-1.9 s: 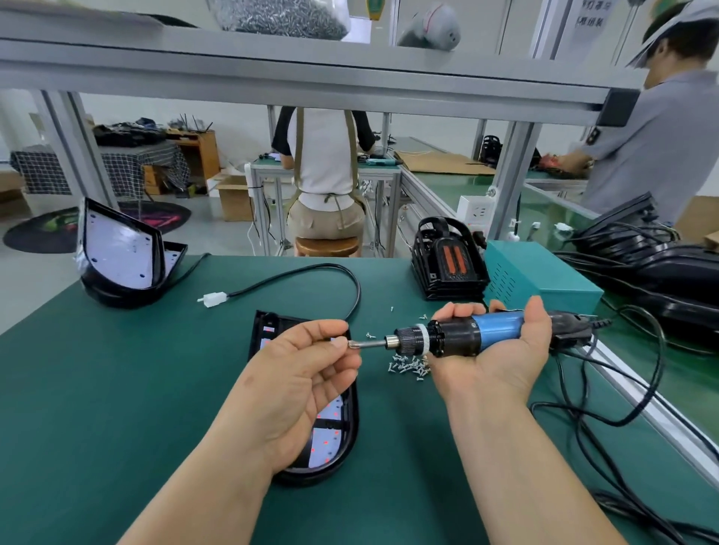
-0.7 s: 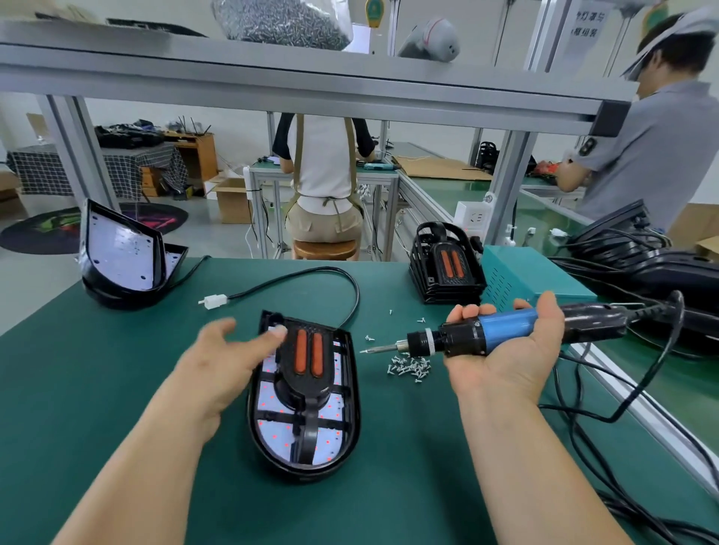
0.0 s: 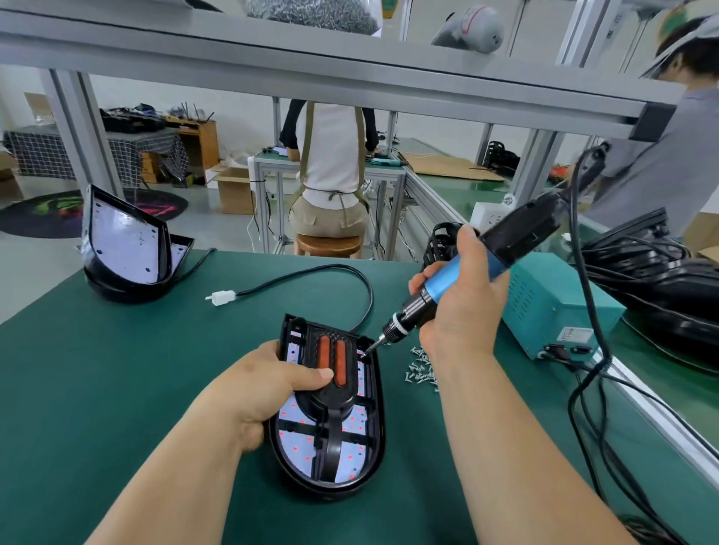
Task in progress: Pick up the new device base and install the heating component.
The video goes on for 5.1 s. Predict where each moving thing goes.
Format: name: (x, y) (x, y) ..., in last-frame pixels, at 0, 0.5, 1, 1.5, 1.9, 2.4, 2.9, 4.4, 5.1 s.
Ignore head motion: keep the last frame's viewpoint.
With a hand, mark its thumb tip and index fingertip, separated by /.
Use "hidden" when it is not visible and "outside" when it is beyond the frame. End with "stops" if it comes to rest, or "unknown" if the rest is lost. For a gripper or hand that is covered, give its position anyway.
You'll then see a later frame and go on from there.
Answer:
blue and black electric screwdriver: (455, 273) (457, 271) (436, 275) (437, 291) (437, 294) (439, 293) (443, 293) (533, 353) (512, 363)
left hand: (326, 384)/(330, 369) (326, 384)/(330, 367) (328, 382)/(333, 367) (328, 382)/(332, 368) (328, 382)/(332, 368) (328, 383)/(332, 368) (327, 383)/(330, 367) (332, 365)/(308, 338) (407, 353)/(420, 358)
right hand: (454, 231)/(458, 240) (456, 231)/(459, 238) (423, 233)/(431, 240) (435, 250)/(445, 250) (442, 250)/(450, 256) (444, 251)/(452, 255) (449, 248)/(459, 253) (555, 309)/(533, 332) (517, 323)/(504, 344)

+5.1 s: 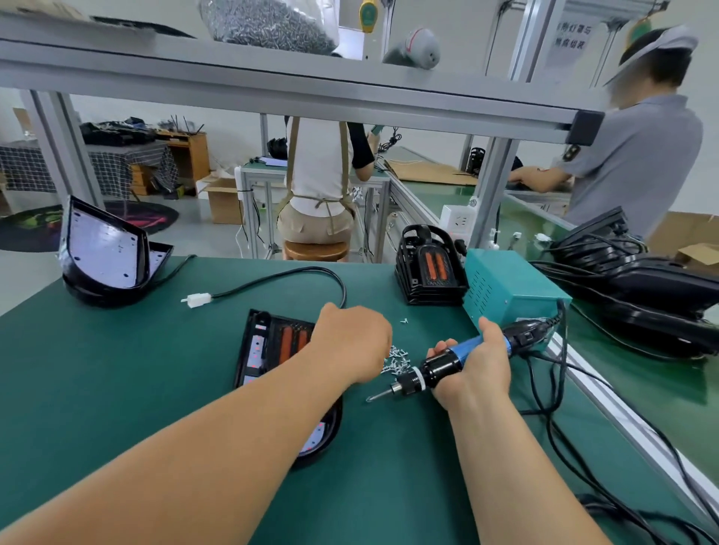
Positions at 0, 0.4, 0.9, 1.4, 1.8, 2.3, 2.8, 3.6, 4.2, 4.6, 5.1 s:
left hand: (369, 345)/(382, 350) (350, 355)/(364, 366) (361, 341)/(374, 343) (349, 354)/(345, 335) (336, 362)/(344, 335) (335, 365)/(346, 334) (338, 365)/(353, 330) (334, 362)/(351, 327) (332, 363)/(353, 328) (341, 359)/(354, 327) (339, 359)/(355, 332)
right hand: (471, 314)/(461, 335) (472, 315)/(463, 333) (489, 316)/(467, 336) (488, 311)/(467, 331) (484, 308)/(465, 327) (483, 305)/(464, 323) (486, 303)/(466, 321) (488, 303)/(469, 321) stops

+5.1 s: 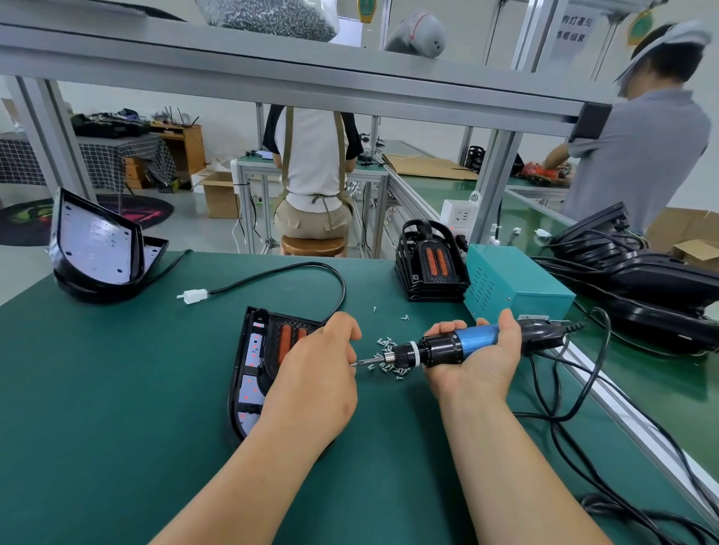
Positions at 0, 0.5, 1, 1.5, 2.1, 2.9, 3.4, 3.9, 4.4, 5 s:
black device base with orange heating component and cord: (267, 371) (267, 371) (267, 371) (299, 382) (324, 366) (328, 367) (330, 367) (320, 379) stops
blue and black electric screwdriver: (476, 340) (480, 342) (472, 339) (453, 329) (432, 320) (431, 319) (430, 320) (442, 324) (450, 323) (450, 321)
small silver screw: (354, 364) (353, 362) (349, 364) (330, 385) (301, 390) (302, 397) (300, 396) (305, 382) (308, 376) (310, 373)
left hand: (340, 357)/(356, 330) (339, 360)/(354, 329) (245, 313)/(221, 298) (290, 344)/(303, 359) (302, 324)/(318, 329) (301, 326)/(320, 334) (303, 324)/(321, 336) (305, 383)/(300, 368) (315, 377)/(311, 374) (319, 367)/(318, 373)
right hand: (496, 303)/(474, 320) (499, 304)/(476, 321) (493, 300)/(472, 318) (469, 289)/(450, 307) (457, 275)/(436, 286) (453, 273)/(432, 289) (456, 272)/(434, 292) (464, 275)/(442, 294) (473, 280)/(451, 300) (477, 278)/(453, 297)

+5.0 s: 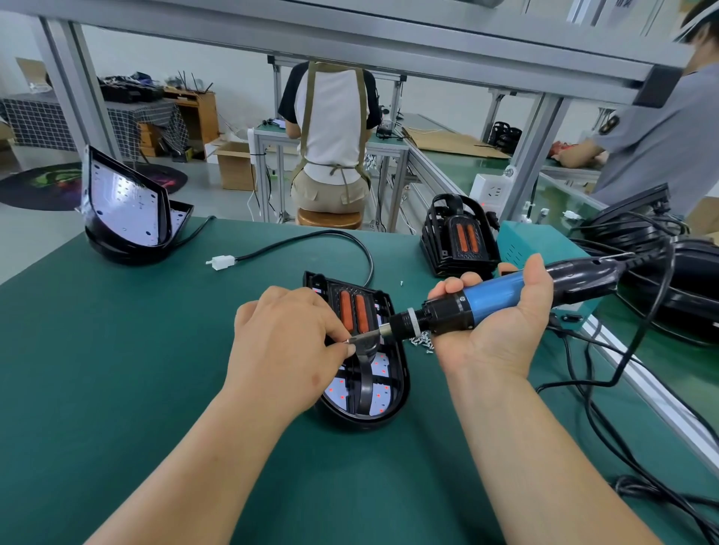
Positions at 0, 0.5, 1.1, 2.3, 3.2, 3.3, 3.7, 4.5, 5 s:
black device base with orange heating component and cord: (358, 348) (355, 347) (358, 344) (367, 338) (368, 337) (369, 338) (370, 337) (363, 350) (312, 328)
blue and black electric screwdriver: (493, 297) (479, 293) (471, 295) (477, 289) (479, 288) (478, 287) (471, 286) (519, 286) (533, 300)
small silver screw: (346, 342) (339, 362) (334, 365) (337, 366) (339, 367) (340, 368) hidden hidden hidden
left hand: (354, 337)/(353, 342) (317, 299)/(321, 318) (335, 308)/(350, 325) (320, 285)/(341, 314) (317, 286)/(345, 311) (317, 286)/(339, 317) (321, 284)/(317, 334) (344, 315)/(353, 325) (283, 354)/(288, 315)
right hand: (526, 253)/(498, 272) (506, 245)/(485, 262) (497, 247)/(475, 262) (499, 236)/(480, 253) (500, 234)/(478, 254) (500, 234)/(476, 250) (482, 235)/(464, 244) (553, 234)/(526, 253) (554, 253)/(536, 276)

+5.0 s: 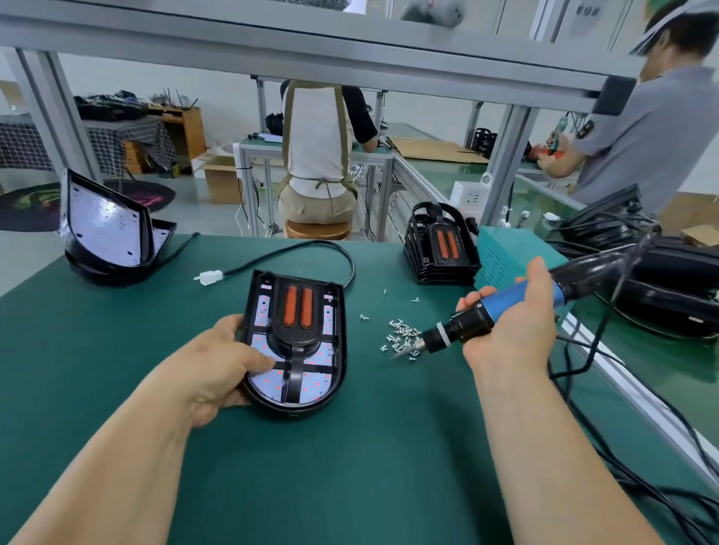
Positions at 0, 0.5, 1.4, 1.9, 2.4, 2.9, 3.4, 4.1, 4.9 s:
black device base with orange heating component and cord: (294, 340) (298, 341) (297, 335) (295, 328) (317, 328) (306, 323) (277, 317) (298, 339) (338, 327)
blue and black electric screwdriver: (506, 303) (467, 320) (450, 314) (453, 321) stops
left hand: (267, 368)/(271, 328) (251, 301)/(224, 270) (286, 327)/(293, 319) (281, 322)/(289, 309) (261, 279)/(307, 291) (228, 276)/(318, 292) (255, 299)/(287, 299) (273, 345)/(297, 311) (321, 320)/(337, 289)
right hand: (524, 257)/(510, 279) (458, 281)/(457, 300) (436, 332)/(451, 332) (460, 310)/(473, 335) (353, 295)/(327, 314) (349, 294)/(320, 310) (365, 302)/(373, 340) (376, 310)/(367, 277) (352, 293)/(352, 278)

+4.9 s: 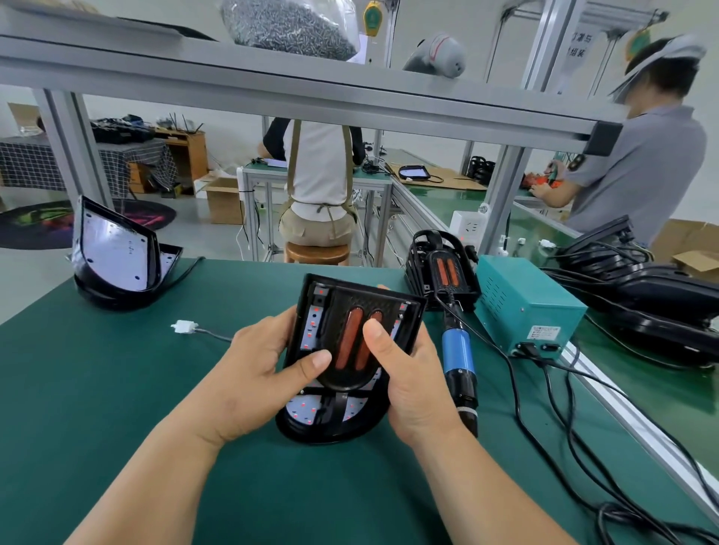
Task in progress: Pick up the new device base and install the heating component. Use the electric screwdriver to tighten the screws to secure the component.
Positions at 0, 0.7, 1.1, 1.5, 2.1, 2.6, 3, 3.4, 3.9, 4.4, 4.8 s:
black device base with orange heating component and cord: (346, 357) (380, 335) (346, 352) (345, 357) (321, 340) (336, 333) (336, 323) (542, 342) outside hidden hidden
left hand: (331, 351)/(345, 320) (253, 311)/(267, 324) (249, 299)/(289, 334) (319, 357)/(329, 342) (299, 348)/(306, 326) (290, 329)/(316, 323) (291, 322)/(310, 318) (484, 325)/(502, 326) outside unknown
right hand: (360, 324)/(359, 307) (412, 299)/(399, 288) (372, 311)/(351, 307) (368, 314)/(354, 312) (366, 328)/(326, 335) (373, 329)/(343, 326) (372, 310)/(349, 317) (596, 336)/(562, 339) unknown

